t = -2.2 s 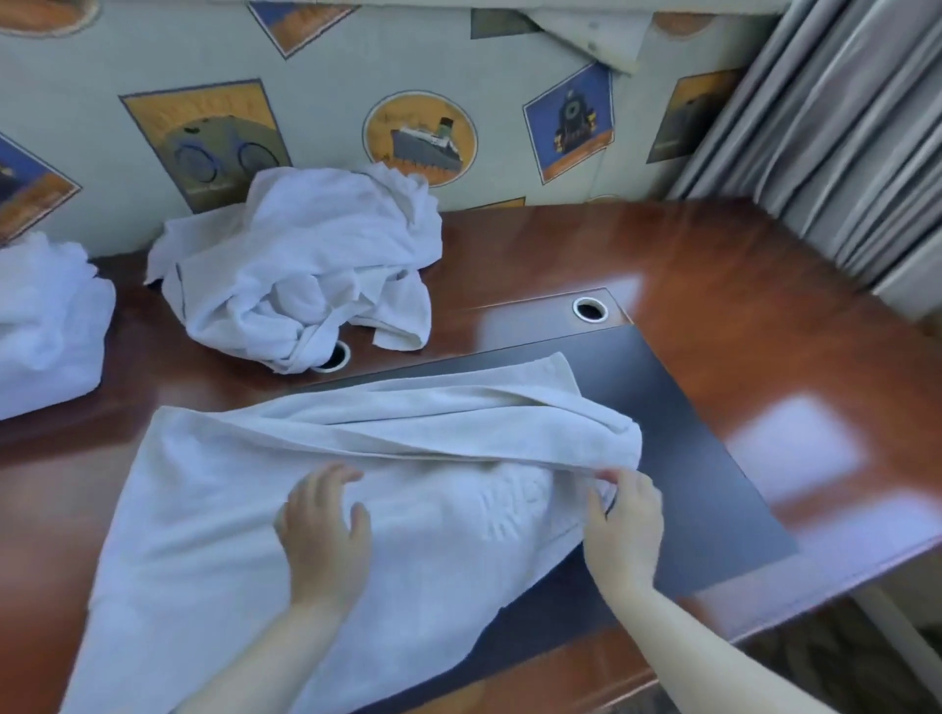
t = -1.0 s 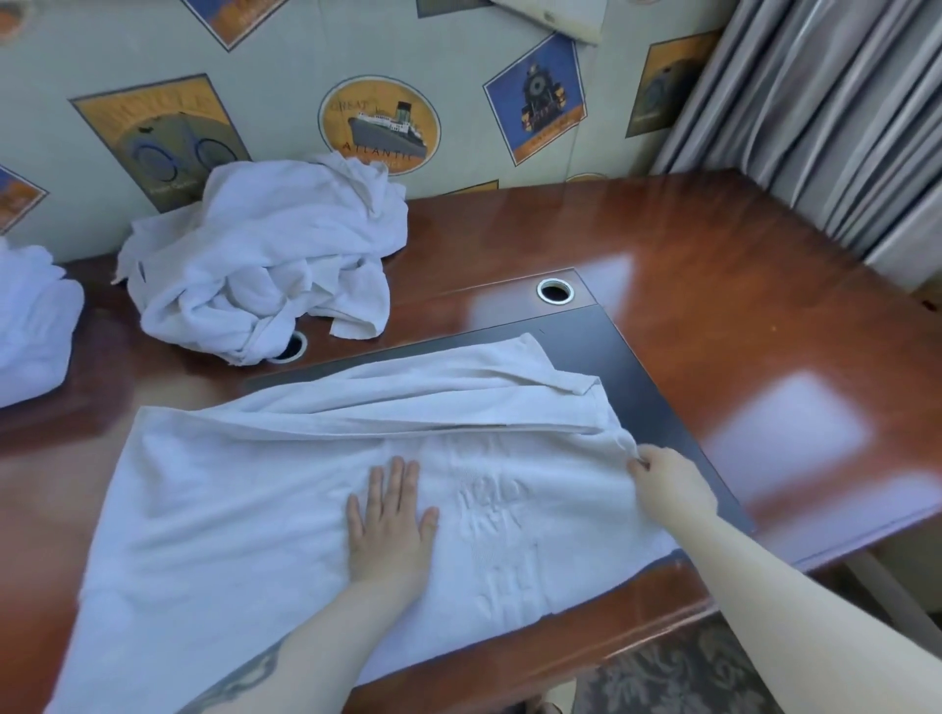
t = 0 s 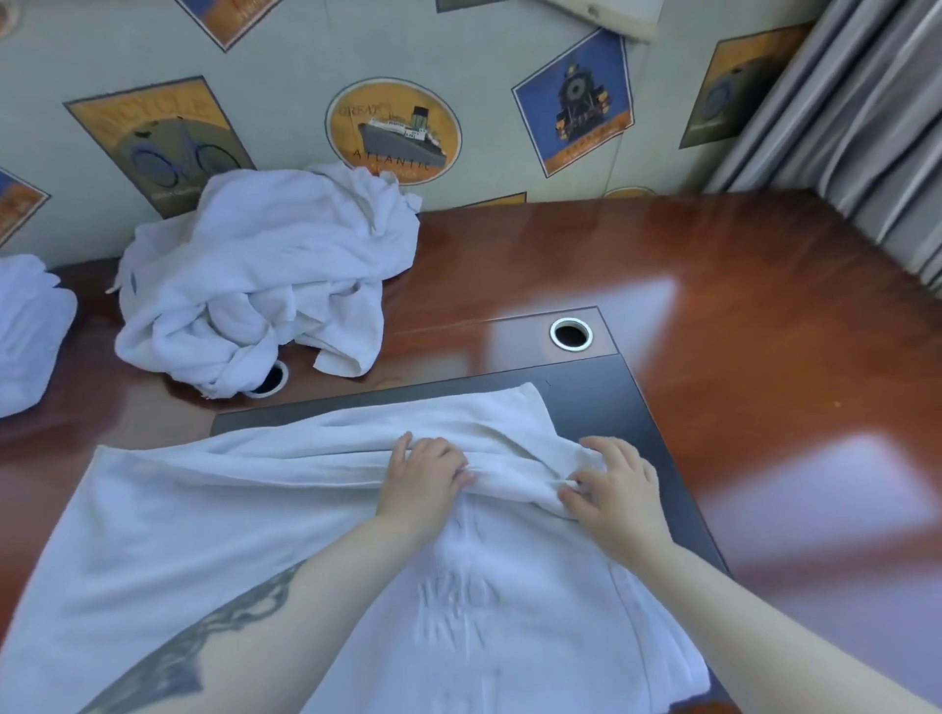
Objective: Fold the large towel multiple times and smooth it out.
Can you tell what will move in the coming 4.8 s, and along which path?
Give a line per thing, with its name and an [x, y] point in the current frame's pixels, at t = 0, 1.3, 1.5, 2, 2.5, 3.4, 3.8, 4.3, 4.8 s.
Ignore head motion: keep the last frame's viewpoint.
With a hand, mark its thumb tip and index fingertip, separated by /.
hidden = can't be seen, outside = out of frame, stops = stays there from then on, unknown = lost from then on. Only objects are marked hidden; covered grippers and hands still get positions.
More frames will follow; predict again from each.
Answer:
white towel with embossed characters: [361, 574] [355, 543] [358, 543] [354, 535] [356, 537] [360, 534] [362, 535] [364, 530] [363, 520]
left hand: [468, 461]/[464, 463] [261, 440]/[237, 441] [291, 436]/[279, 432] [325, 423]/[311, 422] [389, 428]/[371, 430] [386, 455]/[383, 433] [388, 424]/[375, 420] [380, 386]/[365, 399] [382, 391]/[373, 400]
right hand: [566, 488]/[575, 500] [533, 374]/[533, 378] [508, 394]/[517, 386] [515, 382]/[522, 373] [513, 425]/[504, 397] [453, 458]/[456, 431] [446, 424]/[476, 414] [435, 383]/[459, 384] [495, 368]/[516, 364]

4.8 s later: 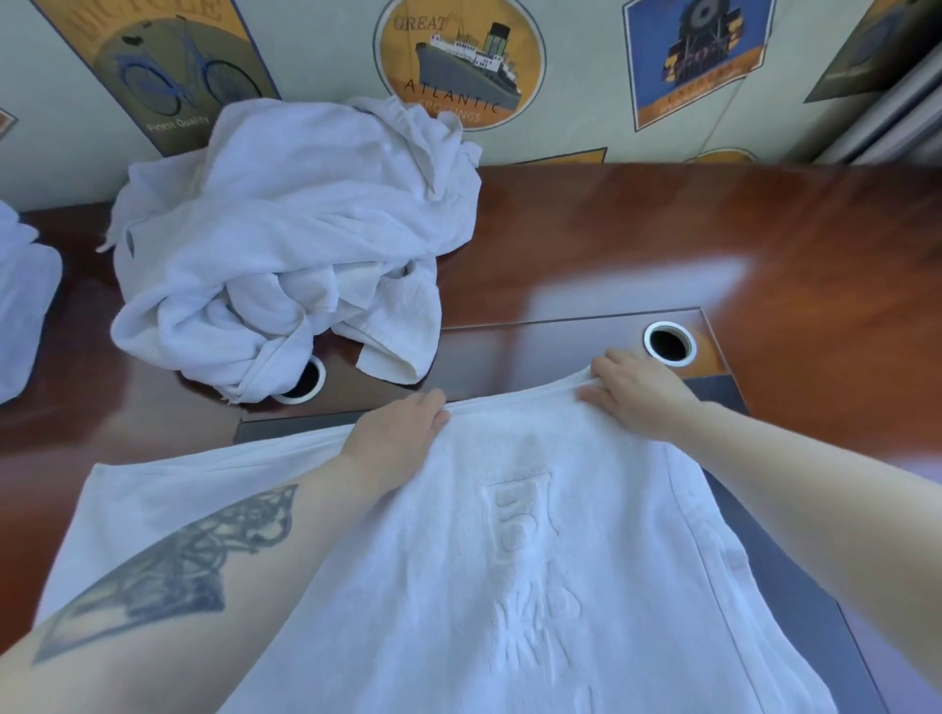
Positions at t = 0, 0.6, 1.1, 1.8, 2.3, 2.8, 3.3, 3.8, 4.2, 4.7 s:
white towel with embossed characters: [419, 567] [388, 586] [405, 638] [440, 658] [469, 655] [452, 657] [404, 667] [353, 684] [355, 686] [391, 622]
left hand: [443, 408]/[430, 417] [488, 544]/[473, 492] [474, 594]/[438, 540] outside/[406, 692] outside outside/[287, 713] [169, 592]/[159, 521] [124, 496]/[93, 513] [117, 486]/[79, 505] [356, 662]/[365, 585]
right hand: [579, 384]/[601, 379] [507, 573]/[503, 515] [702, 618]/[730, 551] [702, 666]/[740, 646] [751, 638]/[762, 591] outside/[348, 700] outside outside outside outside/[375, 643]

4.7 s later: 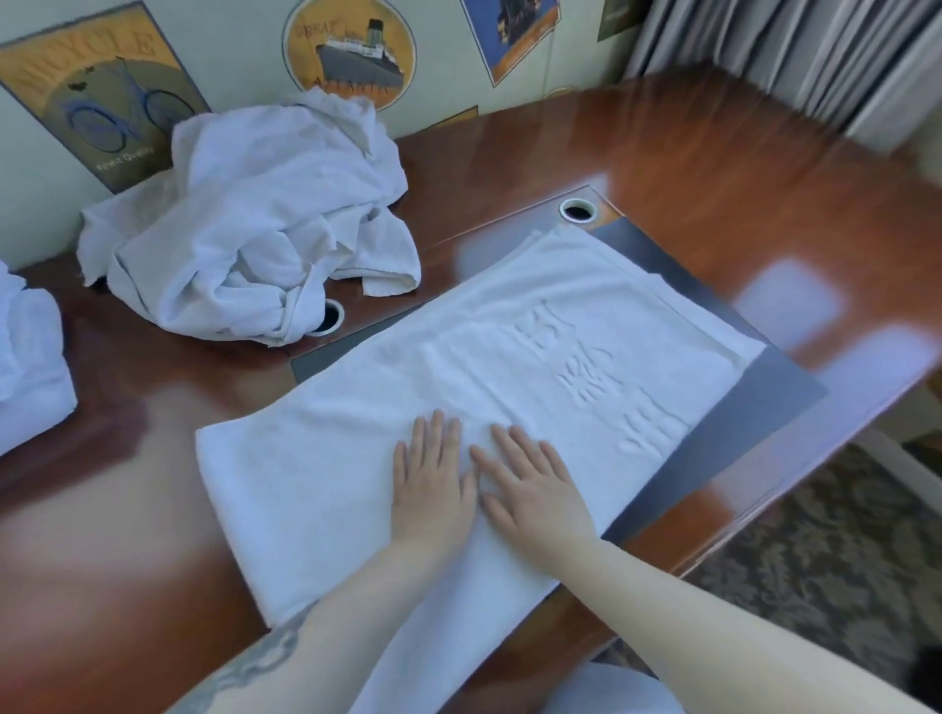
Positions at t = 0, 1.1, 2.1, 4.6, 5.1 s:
white towel with embossed characters: [478, 420] [545, 404] [572, 372] [553, 412] [553, 433]
left hand: [465, 458]/[449, 409] [582, 273]/[616, 254] [602, 229]/[607, 220] [577, 257]/[588, 259] [465, 304]/[517, 282]
right hand: [481, 489]/[473, 439] [693, 347]/[715, 334] [783, 322]/[768, 315] [704, 365]/[732, 362] [701, 453]/[685, 410]

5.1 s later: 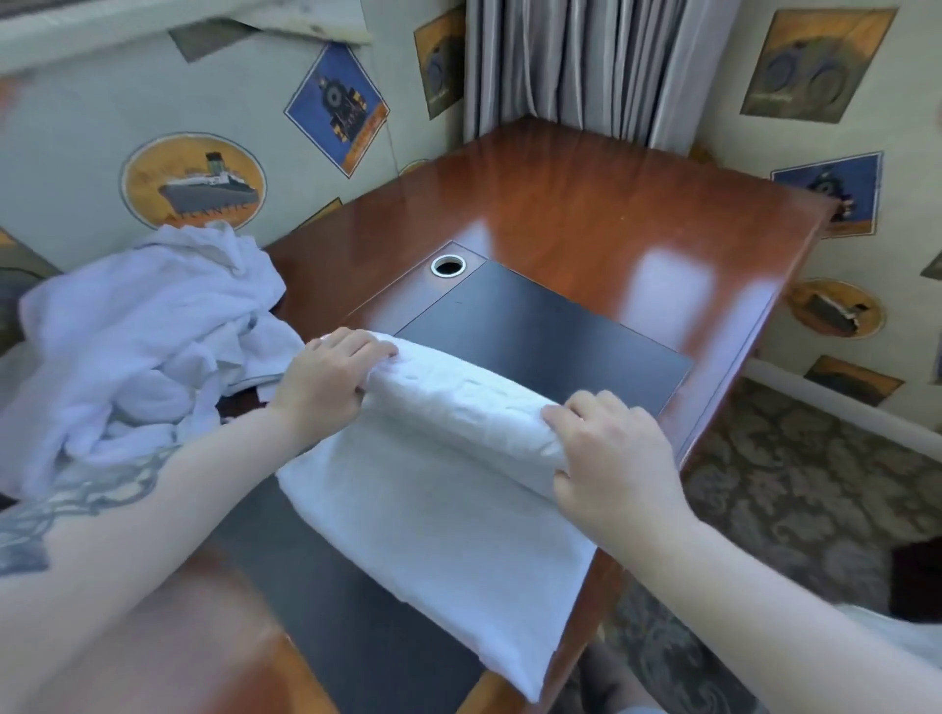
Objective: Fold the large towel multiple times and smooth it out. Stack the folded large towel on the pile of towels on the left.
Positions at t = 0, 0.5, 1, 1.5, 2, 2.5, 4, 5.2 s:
white towel with embossed characters: [449, 486] [443, 515] [437, 531] [443, 514] [444, 507] [437, 511] [326, 508] outside
left hand: [344, 389]/[385, 355] [261, 539]/[315, 505] [441, 496]/[377, 488] [560, 533]/[425, 486] [335, 636]/[346, 546] [361, 581]/[310, 559] [258, 574]/[263, 560] unknown
right hand: [569, 462]/[547, 428] outside/[480, 682] [467, 504]/[439, 461] [436, 486]/[395, 453] [518, 537]/[481, 501] [473, 477]/[439, 435] [352, 468]/[352, 459] outside

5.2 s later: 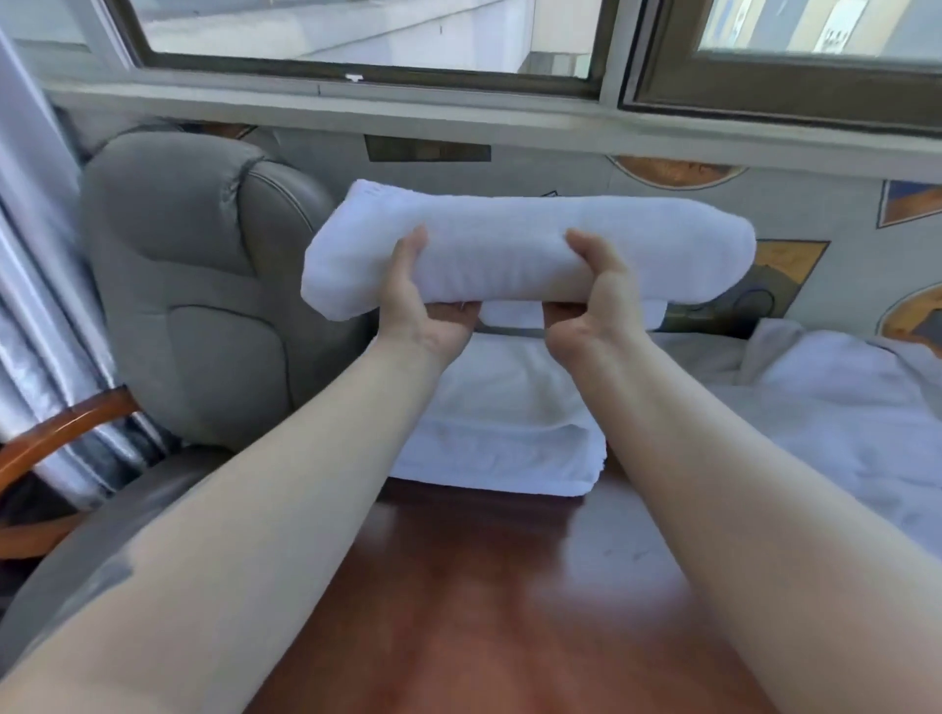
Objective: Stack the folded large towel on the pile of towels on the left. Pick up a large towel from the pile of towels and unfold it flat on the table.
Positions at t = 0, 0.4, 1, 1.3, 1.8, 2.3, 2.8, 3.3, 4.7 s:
white towel with embossed characters: [523, 250] [484, 366] [477, 370] stops
crumpled white towel: [846, 405] [846, 405] [846, 405] [846, 405] [846, 405] [846, 405] [846, 405] [846, 405] [865, 451]
crumpled white towel: [749, 461] [749, 461] [749, 461] [749, 461] [749, 461] [749, 461] [749, 461] [749, 461] [801, 513]
left hand: [439, 228]/[458, 243] [434, 380]/[436, 375] [423, 411]/[408, 408] [450, 360]/[447, 329] [439, 334]/[427, 310] [413, 400]/[394, 367] [758, 565]/[733, 491] outside/[931, 634] outside
right hand: [557, 230]/[564, 241] [508, 401]/[521, 391] [496, 415]/[490, 416] [483, 382]/[493, 346] [515, 351]/[535, 323] [586, 448]/[580, 400] [857, 607]/[839, 541] outside outside

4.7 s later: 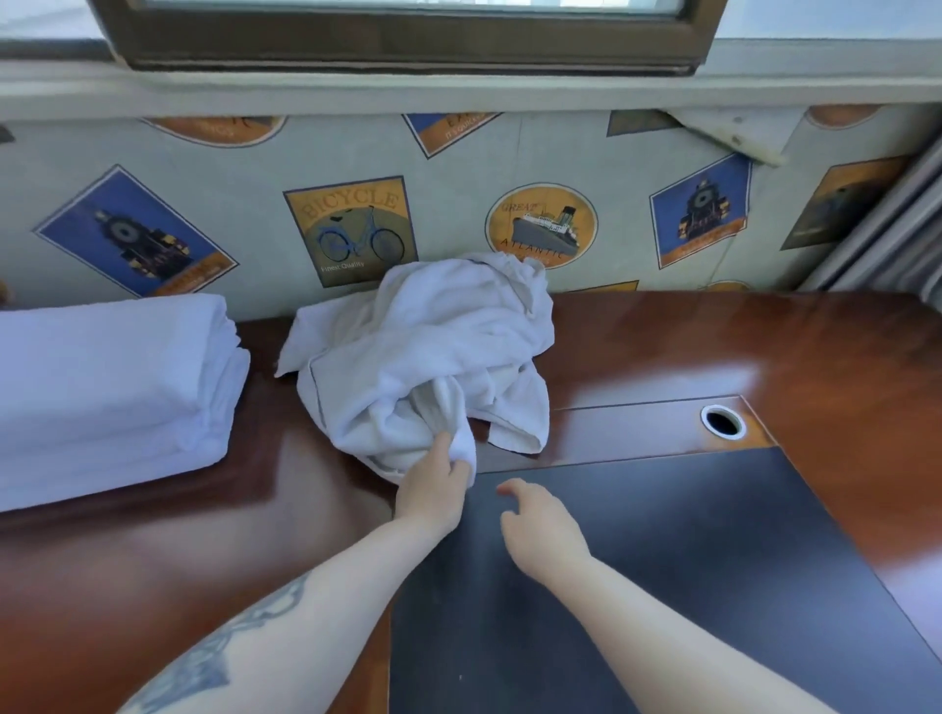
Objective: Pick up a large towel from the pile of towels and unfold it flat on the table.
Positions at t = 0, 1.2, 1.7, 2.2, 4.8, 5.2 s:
crumpled white towel: [442, 346] [514, 451] [512, 465] [523, 457] [849, 490] [802, 504]
crumpled white towel: [405, 412] [433, 555] [427, 574] [434, 586] [555, 483] [555, 483]
left hand: [457, 461]/[459, 453] [575, 555]/[542, 511] [603, 675]/[605, 634] [502, 458]/[537, 488] [765, 560]/[741, 514] [672, 585]/[633, 576]
right hand: [514, 510]/[496, 480] [654, 602]/[654, 610] [579, 530]/[594, 521] [543, 598]/[514, 595] unknown

